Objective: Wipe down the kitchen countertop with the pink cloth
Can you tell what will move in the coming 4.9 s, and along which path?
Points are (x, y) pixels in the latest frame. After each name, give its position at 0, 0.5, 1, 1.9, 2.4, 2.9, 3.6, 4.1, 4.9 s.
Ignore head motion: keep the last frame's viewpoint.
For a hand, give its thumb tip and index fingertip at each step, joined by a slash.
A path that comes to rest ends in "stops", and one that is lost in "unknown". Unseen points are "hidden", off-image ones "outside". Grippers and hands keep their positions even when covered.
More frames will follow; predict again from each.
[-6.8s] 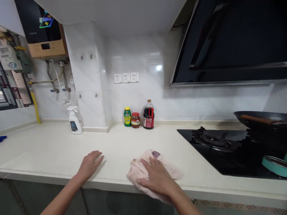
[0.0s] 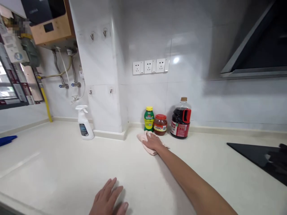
pink cloth: (150, 143) (120, 164) (173, 161) outside outside outside outside outside outside
left hand: (122, 209)/(123, 190) (113, 195)/(113, 177) (114, 193)/(112, 178) (114, 189)/(115, 178) (117, 192)/(118, 184) (118, 193)/(118, 180) (117, 191)/(116, 183) (121, 195)/(119, 187) outside
right hand: (142, 141)/(146, 133) (111, 168)/(114, 151) (164, 157)/(163, 142) outside/(120, 193) outside/(279, 191) outside/(251, 210) outside outside outside/(152, 211)

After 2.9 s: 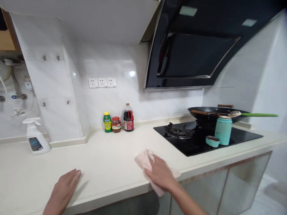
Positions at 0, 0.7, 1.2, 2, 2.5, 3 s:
pink cloth: (152, 170) (129, 187) (180, 173) (107, 197) (115, 186) (133, 182)
left hand: (79, 177)/(80, 173) (77, 174)/(77, 174) (81, 175)/(80, 175) (102, 188)/(103, 175) (134, 190)/(125, 174) (146, 205)/(139, 174)
right hand: (145, 169)/(148, 154) (131, 201)/(127, 180) (184, 182)/(180, 171) (100, 181)/(101, 174) (150, 165)/(149, 162) (152, 166)/(150, 163)

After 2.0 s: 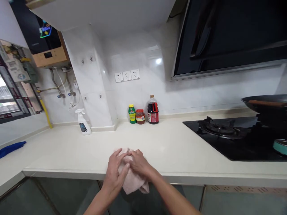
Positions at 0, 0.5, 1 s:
pink cloth: (131, 173) (138, 168) (155, 168)
left hand: (127, 165)/(127, 156) (156, 176)/(147, 160) (168, 191)/(162, 163)
right hand: (126, 160)/(127, 155) (175, 158)/(174, 155) (178, 160)/(175, 156)

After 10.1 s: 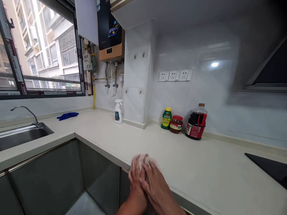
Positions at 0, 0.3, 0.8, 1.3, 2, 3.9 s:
pink cloth: (143, 167) (137, 163) (133, 162) (216, 209) outside outside
left hand: (149, 179)/(147, 162) (113, 151)/(114, 147) (127, 139)/(126, 141) (128, 141)/(126, 142) (130, 144)/(129, 144) (130, 143)/(129, 143)
right hand: (142, 179)/(142, 165) (120, 171)/(122, 155) (128, 172)/(128, 162) outside/(222, 208) outside outside

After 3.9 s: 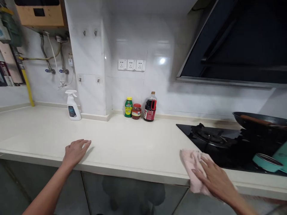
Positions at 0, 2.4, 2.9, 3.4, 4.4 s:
pink cloth: (196, 170) (178, 171) (135, 169) (184, 166) (166, 134)
right hand: (195, 172)/(193, 161) (185, 188)/(180, 169) (134, 175)/(131, 161) (183, 161)/(182, 151) (161, 130)/(165, 128)

